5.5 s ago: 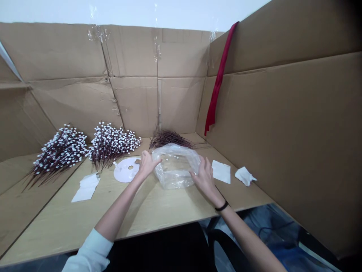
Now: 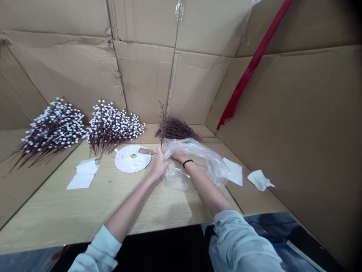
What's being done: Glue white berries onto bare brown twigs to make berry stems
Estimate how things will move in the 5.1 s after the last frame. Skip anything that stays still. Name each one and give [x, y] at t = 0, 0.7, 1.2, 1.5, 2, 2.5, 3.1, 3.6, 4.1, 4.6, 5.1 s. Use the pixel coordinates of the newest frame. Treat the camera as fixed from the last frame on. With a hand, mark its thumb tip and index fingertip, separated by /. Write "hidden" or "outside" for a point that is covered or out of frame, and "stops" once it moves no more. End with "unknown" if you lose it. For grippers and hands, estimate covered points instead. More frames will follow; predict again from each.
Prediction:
clear plastic bag of white berries: [197, 163] [193, 164] [192, 163] [193, 163] [190, 160] stops
bare brown twig: [162, 124] [157, 127] [157, 128] [154, 128] [137, 111] [108, 107] [129, 126] [131, 128] [130, 127] [135, 128] [137, 128]
small cardboard glue applicator strip: [146, 151] [146, 151] [146, 151] [146, 151] [146, 151] [144, 150] [144, 147] [141, 150] [137, 150] [140, 148] [140, 148]
left hand: [165, 161]/[164, 154] [166, 161]/[163, 154] [165, 161]/[162, 154] [170, 156]/[162, 152] [135, 145]/[142, 145] [112, 146]/[117, 145] [116, 153]/[121, 153] [119, 153]/[124, 160] [119, 153]/[125, 155] [121, 154]/[127, 154] [122, 154]/[128, 156]
right hand: [167, 152]/[168, 151] [177, 152]/[174, 154] [174, 149]/[170, 153] [176, 150]/[173, 150] [161, 171]/[156, 172] [146, 152]/[147, 145] [147, 150]/[145, 147] [145, 153]/[142, 149] [142, 155]/[139, 150] [144, 153]/[142, 148] [144, 153]/[142, 149]

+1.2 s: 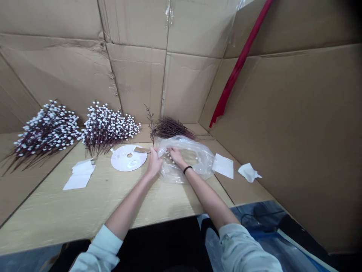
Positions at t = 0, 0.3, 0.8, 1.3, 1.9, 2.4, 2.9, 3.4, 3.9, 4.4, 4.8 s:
bare brown twig: [152, 127] [149, 127] [132, 111] [103, 108] [125, 126] [126, 127] [125, 126] [130, 127] stops
small cardboard glue applicator strip: [141, 150] [141, 150] [141, 150] [140, 149] [140, 146] [136, 148] [133, 148] [136, 147] [135, 147] [135, 147] [137, 145]
left hand: [161, 158]/[158, 152] [165, 154]/[157, 150] [131, 144]/[138, 144] [108, 146]/[113, 144] [112, 152]/[117, 153] [115, 152]/[120, 159] [115, 152]/[121, 154] [117, 152]/[123, 153] stops
right hand: [170, 147]/[166, 151] [171, 148]/[168, 148] [156, 167]/[152, 169] [142, 151]/[143, 145] [143, 148]/[141, 146] [140, 151]/[138, 148] [137, 153]/[135, 148] [140, 152]/[138, 147] stops

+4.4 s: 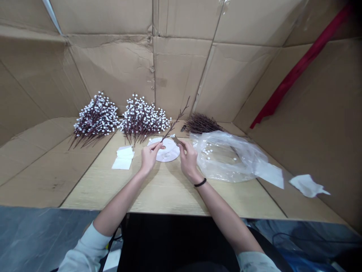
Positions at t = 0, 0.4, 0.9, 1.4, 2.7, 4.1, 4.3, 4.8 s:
bare brown twig: [175, 122] [176, 121] [177, 121] [177, 122] [174, 127] [173, 131] stops
small cardboard glue applicator strip: [176, 140] [180, 138] [178, 138] [180, 138] [185, 135] stops
right hand: [181, 145]/[177, 141] [183, 144]/[181, 140] [182, 145]/[179, 140] [184, 145]/[181, 139] [190, 143]/[186, 135] stops

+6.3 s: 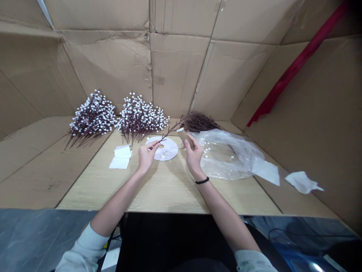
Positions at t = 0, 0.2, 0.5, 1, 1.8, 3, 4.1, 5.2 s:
small cardboard glue applicator strip: [183, 134] [182, 134] [182, 135] [180, 136] [183, 134] [184, 134] [187, 136] [190, 133]
right hand: [186, 140]/[186, 134] [185, 141]/[185, 134] [185, 142]/[184, 134] [183, 143]/[182, 135] [186, 142]/[185, 133] [188, 141]/[185, 132] [191, 140]/[189, 138] [196, 137]/[193, 134]

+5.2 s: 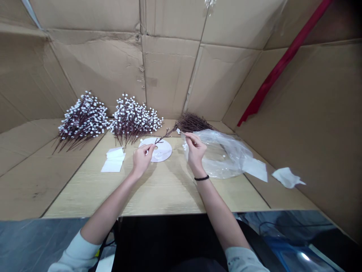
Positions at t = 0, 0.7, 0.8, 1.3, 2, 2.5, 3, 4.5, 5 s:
small cardboard glue applicator strip: [183, 134] [184, 134] [185, 134] [191, 133] [191, 133] [191, 134] [189, 135] [185, 132] [191, 132]
right hand: [188, 137]/[185, 135] [191, 138]/[187, 136] [191, 138]/[188, 136] [196, 137]/[194, 134] [196, 138]/[195, 135] [196, 138]/[194, 136] [195, 140]/[193, 136] [193, 138]/[189, 132] [198, 137]/[194, 133]

